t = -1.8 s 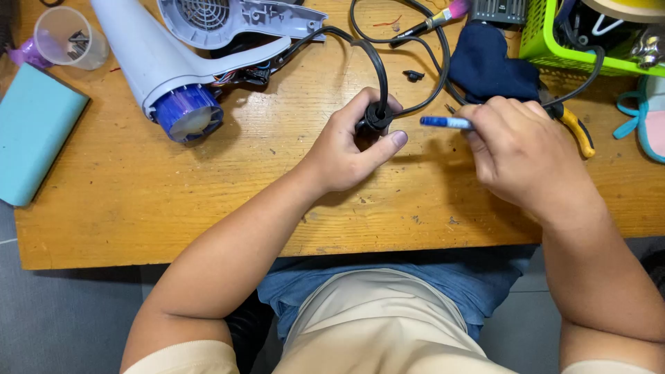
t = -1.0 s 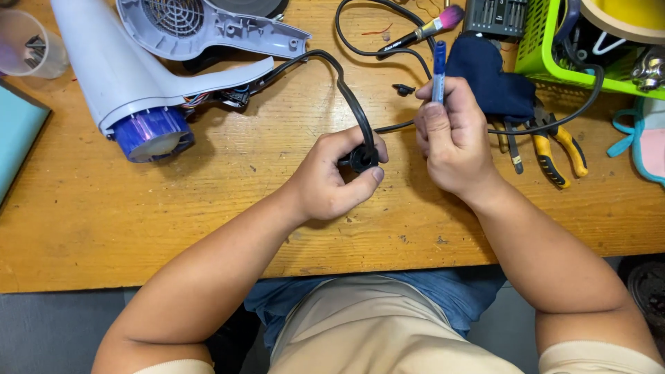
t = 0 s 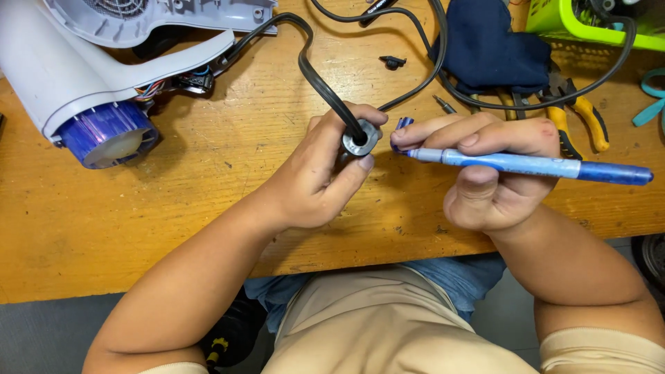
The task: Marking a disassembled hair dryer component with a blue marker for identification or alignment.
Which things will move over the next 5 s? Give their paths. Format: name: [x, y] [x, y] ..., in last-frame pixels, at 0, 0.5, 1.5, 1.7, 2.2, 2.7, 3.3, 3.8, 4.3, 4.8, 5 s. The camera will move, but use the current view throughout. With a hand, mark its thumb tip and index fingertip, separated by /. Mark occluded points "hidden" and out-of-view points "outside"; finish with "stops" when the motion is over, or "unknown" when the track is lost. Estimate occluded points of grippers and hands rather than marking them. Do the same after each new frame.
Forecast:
blue marker pen: [528, 165] [496, 174] [478, 193] [480, 192] [472, 200] [473, 203] [500, 176] [504, 183] [498, 190] stops
black power cord with round strain relief: [359, 139] [361, 148] [363, 149] [364, 151] [365, 152] [366, 154] [369, 148] stops
left hand: [367, 157]/[378, 118] [352, 151]/[376, 126] [355, 147]/[372, 126] [350, 148]/[373, 126] [346, 150]/[373, 125] [348, 150]/[374, 126] [358, 184]/[376, 112] [356, 155]/[374, 112] stops
right hand: [479, 168]/[468, 143] [440, 174]/[441, 153] [423, 192]/[419, 168] [423, 192]/[421, 166] [414, 196]/[414, 173] [416, 200]/[413, 174] [446, 177]/[445, 154] [445, 183]/[439, 162] [436, 187]/[433, 164] stops

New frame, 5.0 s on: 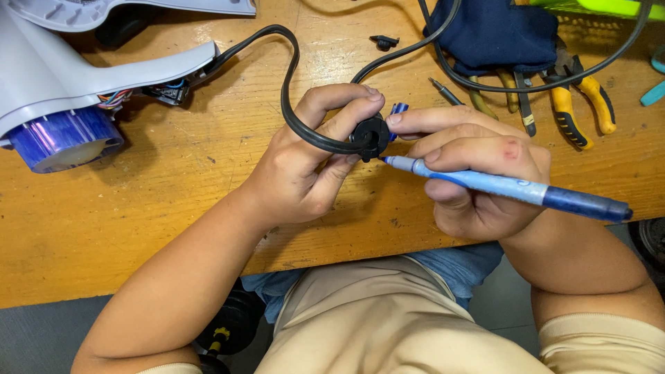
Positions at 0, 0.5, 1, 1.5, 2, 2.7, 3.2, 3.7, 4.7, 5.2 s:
blue marker pen: [506, 186] [510, 187] [509, 183] [504, 185] [500, 185] [497, 188] [497, 190] [497, 192] [491, 190] [488, 192]
right hand: [438, 187]/[434, 159] [439, 186]/[434, 157] [442, 183]/[436, 155] [438, 186]/[435, 155] [435, 187]/[431, 157] [433, 191]/[424, 161] [434, 190]/[428, 161] [431, 188]/[429, 161] [426, 188]/[425, 157] [425, 191]/[418, 162]

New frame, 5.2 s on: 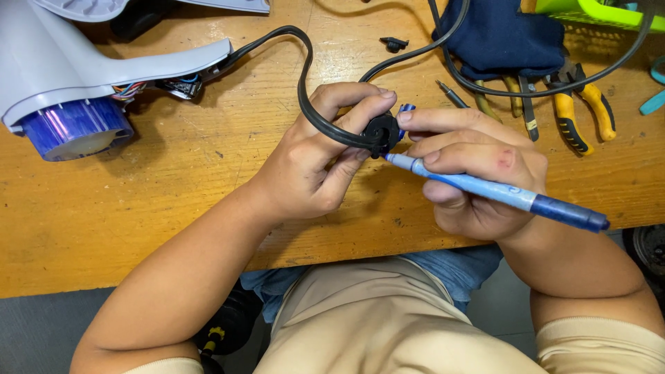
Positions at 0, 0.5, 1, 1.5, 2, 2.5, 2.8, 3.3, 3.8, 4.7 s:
right hand: [434, 189]/[426, 160] [435, 191]/[429, 160] [430, 192]/[429, 163] [438, 187]/[437, 158] [441, 180]/[439, 154] [438, 183]/[436, 153] [434, 184]/[431, 157] [435, 181]/[435, 153] [434, 183]/[432, 155] [429, 186]/[431, 159]

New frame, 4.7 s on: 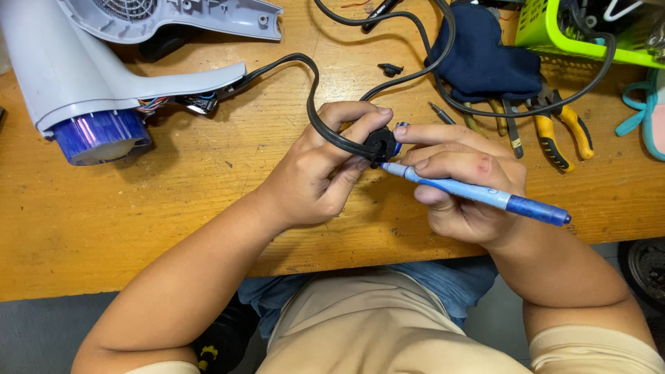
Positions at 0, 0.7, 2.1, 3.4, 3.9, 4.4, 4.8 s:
blue marker pen: [475, 192] [477, 192] [492, 182] [467, 193] [491, 182] [507, 138] [499, 168]
left hand: [362, 155]/[383, 116] [361, 155]/[383, 118] [356, 157]/[379, 118] [361, 155]/[376, 117] [360, 158]/[375, 118] [350, 166]/[373, 113] [370, 170]/[375, 116]
right hand: [422, 191]/[423, 168] [424, 192]/[422, 169] [433, 178]/[434, 156] [411, 193]/[405, 170] [430, 182]/[431, 157] [459, 144]/[454, 119] [459, 167]/[449, 137]

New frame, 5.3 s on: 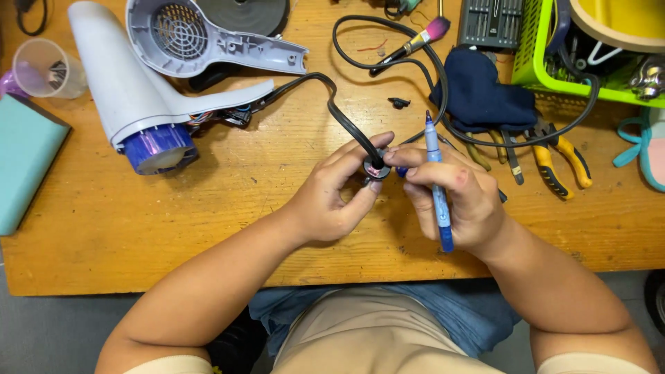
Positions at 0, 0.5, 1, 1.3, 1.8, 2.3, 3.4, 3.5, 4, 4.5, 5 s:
blue marker pen: [437, 182] [451, 191] [518, 175] [502, 178] [499, 178] [494, 196] [487, 213] stops
black power cord with round strain relief: [376, 167] [379, 169] [392, 177] [390, 172] [391, 179] [384, 183] [385, 187] stops
left hand: [376, 182]/[388, 144] [382, 190]/[394, 146] [373, 184]/[401, 149] [378, 181]/[398, 152] [376, 188]/[397, 154] [366, 187]/[391, 158] [357, 191]/[392, 160] stops
right hand: [408, 184]/[415, 179] [417, 180]/[418, 176] [474, 165]/[465, 148] [459, 173]/[451, 153] [453, 175]/[445, 155] [437, 192]/[429, 179] [428, 205]/[424, 187] stops

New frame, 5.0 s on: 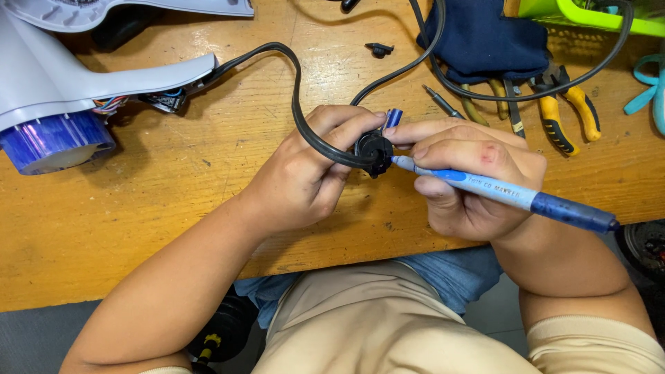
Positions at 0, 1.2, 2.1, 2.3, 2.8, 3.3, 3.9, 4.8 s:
right hand: [427, 181]/[421, 159] [431, 176]/[426, 153] [431, 177]/[427, 147] [429, 179]/[424, 148] [425, 179]/[422, 148] [426, 176]/[422, 145] [426, 179]/[421, 150] [428, 180]/[422, 150]

